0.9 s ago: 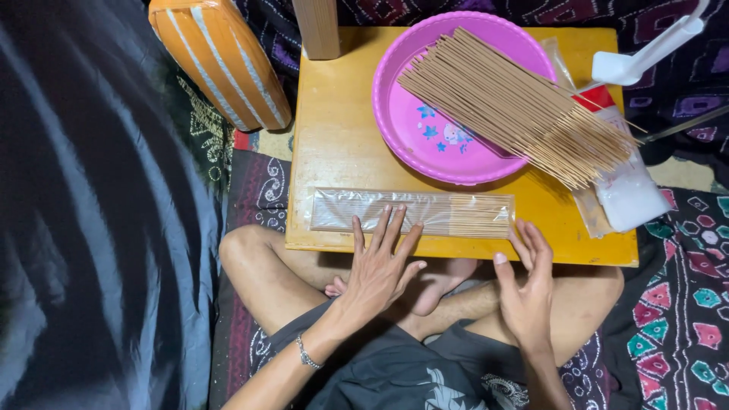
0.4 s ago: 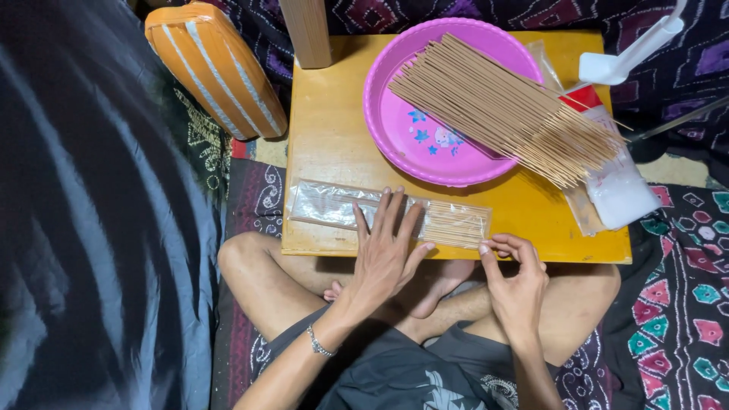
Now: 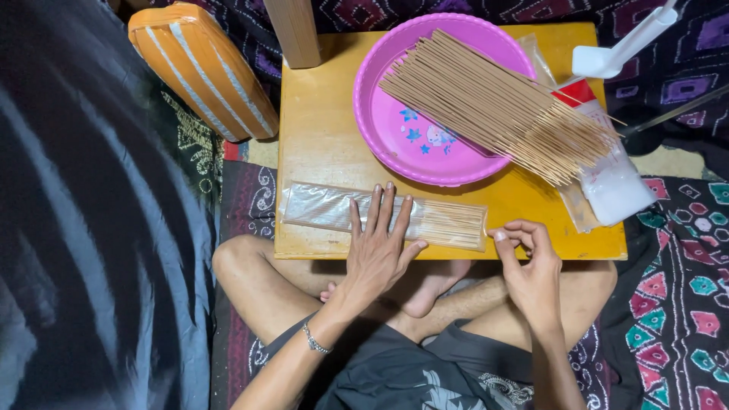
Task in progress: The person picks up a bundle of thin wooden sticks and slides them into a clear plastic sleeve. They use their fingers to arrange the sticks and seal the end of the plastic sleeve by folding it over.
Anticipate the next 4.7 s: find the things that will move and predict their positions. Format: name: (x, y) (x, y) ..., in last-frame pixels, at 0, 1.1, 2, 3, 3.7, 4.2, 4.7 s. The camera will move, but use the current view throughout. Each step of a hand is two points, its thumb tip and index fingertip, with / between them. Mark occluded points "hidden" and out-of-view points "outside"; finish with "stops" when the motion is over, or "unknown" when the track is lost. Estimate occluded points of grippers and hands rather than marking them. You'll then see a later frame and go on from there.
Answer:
clear plastic sleeve of sticks: (384, 216) (390, 214) (410, 215) (417, 209) stops
left hand: (427, 242)/(412, 197) (403, 253)/(390, 209) (408, 258)/(403, 219) (454, 205)/(450, 174) (501, 130)/(503, 107) (498, 127)/(499, 114) (505, 127)/(501, 118)
right hand: (496, 233)/(502, 227) (408, 262)/(420, 219) (413, 246)/(424, 213) (492, 192)/(494, 172) (534, 145)/(540, 135) (525, 151)/(529, 139) (557, 144)/(559, 137)

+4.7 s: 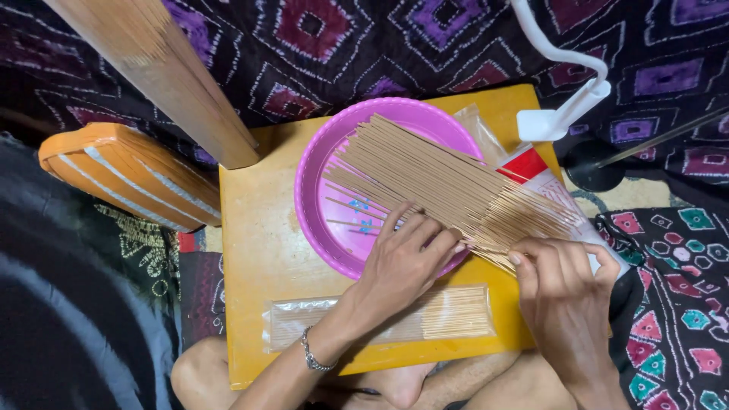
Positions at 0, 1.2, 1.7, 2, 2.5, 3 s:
clear plastic sleeve of sticks: (379, 318) (379, 318) (346, 328) (340, 320) (328, 321) (324, 324)
single thin wooden stick: (469, 246) (535, 396) (552, 395) (543, 380) (556, 375) (503, 352)
left hand: (458, 247)/(453, 235) (394, 396)/(391, 375) (359, 372)/(348, 329) (392, 356)/(378, 310) (383, 361)/(359, 306) (380, 360)/(345, 308)
right hand: (519, 257)/(520, 249) (438, 383)/(433, 361) (454, 358)/(451, 338) (464, 341)/(459, 328) (459, 341)/(452, 330) (437, 349)/(428, 338)

